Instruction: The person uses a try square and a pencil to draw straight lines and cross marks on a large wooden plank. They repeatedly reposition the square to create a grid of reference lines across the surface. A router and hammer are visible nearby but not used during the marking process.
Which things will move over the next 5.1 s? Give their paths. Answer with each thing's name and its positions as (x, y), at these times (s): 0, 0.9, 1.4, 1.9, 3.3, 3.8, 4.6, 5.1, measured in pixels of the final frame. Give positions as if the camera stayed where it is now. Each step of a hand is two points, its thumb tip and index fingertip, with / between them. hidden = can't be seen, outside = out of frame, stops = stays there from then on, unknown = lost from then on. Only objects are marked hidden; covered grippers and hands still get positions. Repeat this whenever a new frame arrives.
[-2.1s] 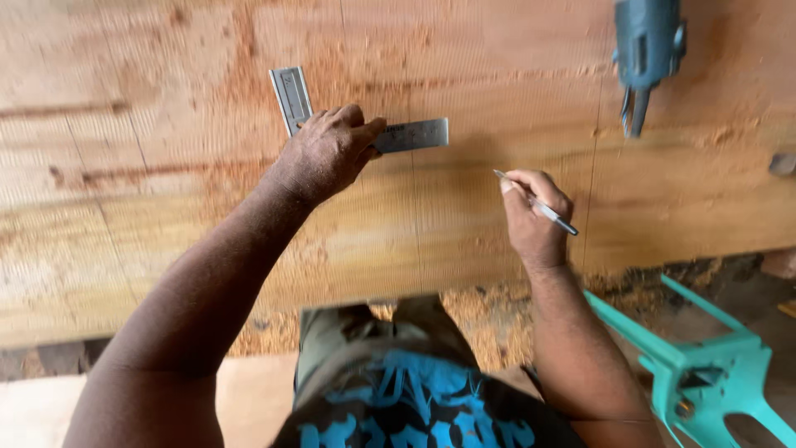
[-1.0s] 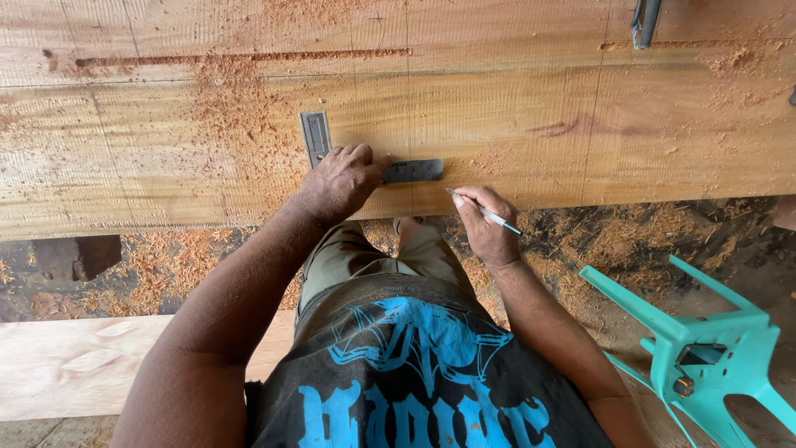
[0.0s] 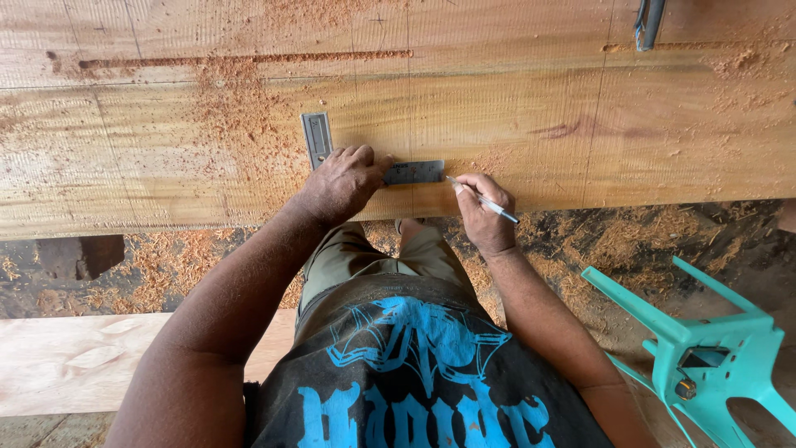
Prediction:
metal try square: (398, 173) (333, 206) (107, 225) (20, 153) (64, 26) (60, 26) (64, 30) (71, 26)
white pen with dark end: (484, 200) (529, 182) (328, 143) (189, 246) (208, 156) (140, 82) (134, 74) (122, 87)
left hand: (379, 180)/(393, 159) (335, 239)/(318, 213) (131, 266)/(119, 237) (19, 186)/outside (33, 37)/(47, 17) (30, 37)/(42, 16) (32, 35)/(51, 22) (38, 26)/(55, 15)
right hand: (456, 182)/(456, 179) (508, 163)/(504, 145) (301, 132)/(301, 90) (157, 237)/(161, 216) (182, 138)/(189, 134) (112, 64)/(116, 62) (111, 57)/(106, 50) (95, 61)/(100, 68)

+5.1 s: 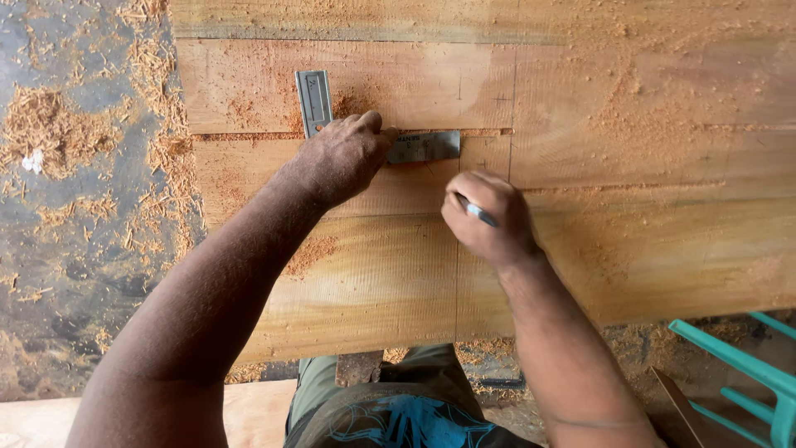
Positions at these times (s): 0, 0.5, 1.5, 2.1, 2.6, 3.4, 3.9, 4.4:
metal try square: (408, 148) (394, 268) (410, 301) (408, 304) (410, 303) (408, 283) (369, 248) (318, 285)
white pen with dark end: (474, 209) (550, 336) (503, 349) (464, 341) (464, 349) (552, 333) (701, 152) (612, 155)
left hand: (379, 148)/(391, 138) (372, 286)/(377, 260) (386, 311)/(401, 287) (381, 316)/(400, 291) (387, 315)/(404, 288) (392, 306)/(389, 286) (385, 279)/(363, 268) (343, 299)/(315, 293)
right hand: (446, 184)/(450, 191) (518, 313)/(516, 307) (468, 329)/(467, 328) (433, 322)/(436, 318) (432, 328)/(431, 323) (535, 305)/(540, 286) (688, 122)/(705, 94) (594, 103)/(594, 85)

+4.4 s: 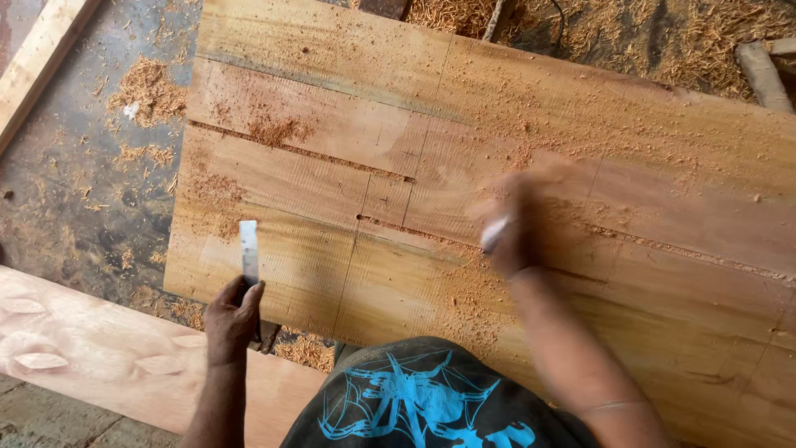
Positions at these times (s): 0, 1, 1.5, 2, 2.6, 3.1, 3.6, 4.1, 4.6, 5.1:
metal try square: (250, 261) (260, 169) (266, 197) (238, 212) (308, 199) (294, 197) (342, 103) (438, 54) (428, 21) (436, 57)
white pen with dark end: (494, 231) (478, 281) (687, 222) (552, 164) (615, 368) (591, 369) (627, 375) (590, 270) (441, 163) (616, 92)
left hand: (262, 278)/(248, 268) (278, 187)/(268, 191) (278, 219)/(260, 204) (259, 228)/(247, 220) (311, 226)/(304, 214) (291, 224)/(279, 197) (331, 125)/(331, 96) (421, 64)/(432, 41) (409, 31)/(422, 13) (413, 62)/(423, 50)
right hand: (484, 184)/(493, 170) (457, 269)/(473, 249) (707, 171)/(770, 162) (563, 88)/(552, 63) (623, 337)/(664, 340) (592, 338)/(634, 345) (645, 342)/(659, 338) (578, 239)/(574, 230) (437, 173)/(416, 139) (608, 50)/(587, 54)

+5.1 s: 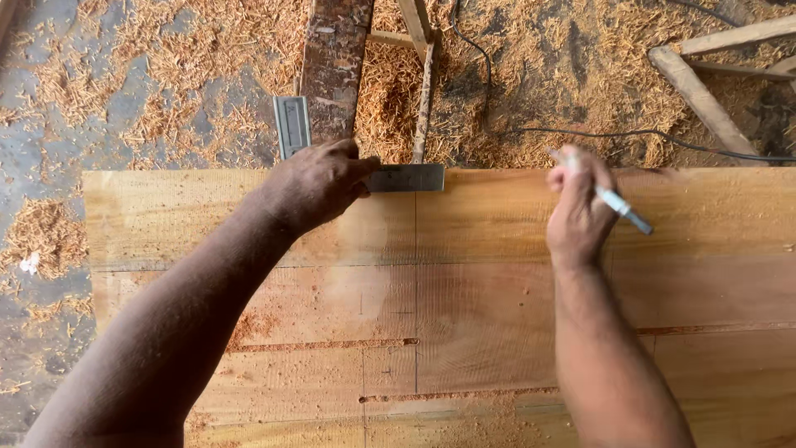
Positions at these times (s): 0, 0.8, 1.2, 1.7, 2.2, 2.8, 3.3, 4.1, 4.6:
metal try square: (391, 178) (398, 179) (400, 178) (401, 178) (416, 282) (407, 355) (403, 356) (402, 355) (399, 348)
white pen with dark end: (607, 195) (526, 241) (504, 210) (501, 210) (547, 367) (529, 427) (522, 419) (491, 391) (478, 398)
left hand: (366, 191)/(374, 173) (380, 188)/(387, 171) (380, 188)/(385, 172) (381, 185)/(388, 175) (394, 284)/(406, 276) (379, 361)/(397, 342) (369, 364)/(393, 342) (369, 362)/(387, 343) (368, 363)/(385, 340)
right hand: (586, 153)/(559, 154) (492, 217)/(484, 210) (473, 193)/(474, 192) (467, 185)/(468, 188) (504, 341)/(505, 338) (489, 406)/(489, 400) (484, 400)/(484, 394) (463, 367)/(463, 364) (465, 374)/(470, 378)

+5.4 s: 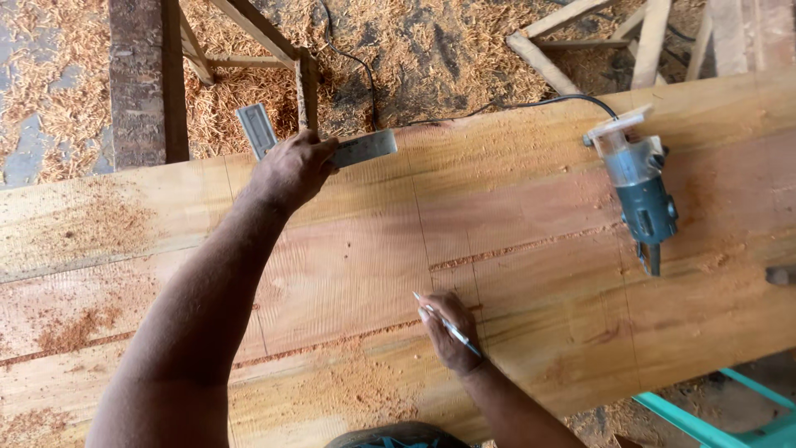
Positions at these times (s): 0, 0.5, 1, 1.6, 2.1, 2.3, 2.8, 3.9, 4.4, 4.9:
metal try square: (352, 152) (358, 143) (358, 143) (360, 143) (361, 142) (363, 142) (362, 143) (394, 303) stops
white pen with dark end: (449, 326) (449, 340) (453, 338) (430, 167) (422, 159) (420, 166) (496, 200) (522, 332) (519, 331) (506, 334)
left hand: (343, 165)/(342, 145) (349, 155)/(352, 132) (345, 156)/(349, 133) (344, 149)/(343, 143) (346, 150)/(349, 142) (347, 149)/(352, 139) (350, 151)/(352, 138) (374, 320)/(379, 293) stops
right hand: (422, 310)/(421, 301) (424, 324)/(419, 316) (426, 324)/(423, 318) (399, 155)/(400, 157) (394, 153)/(394, 152) (395, 155)/(394, 153) (463, 189)/(459, 188) (491, 317)/(488, 316) (487, 315)/(484, 316) (473, 319)/(471, 319)

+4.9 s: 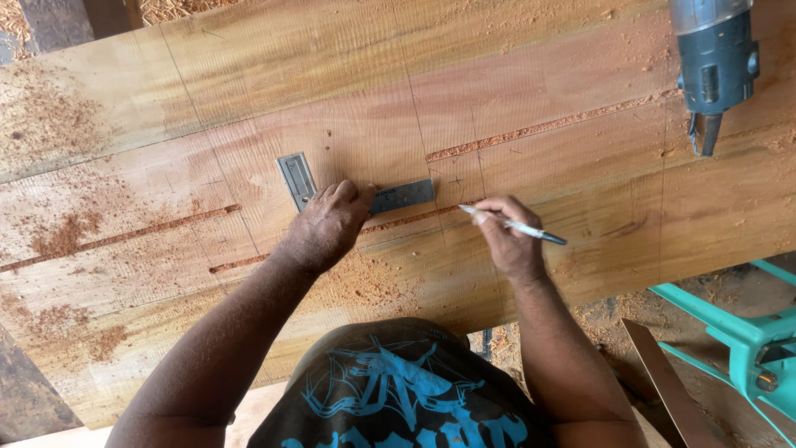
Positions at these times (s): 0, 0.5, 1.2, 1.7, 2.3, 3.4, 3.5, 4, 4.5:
white pen with dark end: (514, 225) (442, 228) (442, 228) (445, 230) (440, 230) (455, 236) (467, 241) (451, 243) (474, 228)
right hand: (479, 211)/(476, 211) (414, 215)/(414, 212) (414, 215)/(413, 211) (417, 217)/(418, 214) (412, 216)/(412, 213) (420, 219)/(421, 219) (433, 221)/(433, 221) (427, 231)/(428, 228) (450, 215)/(449, 212)

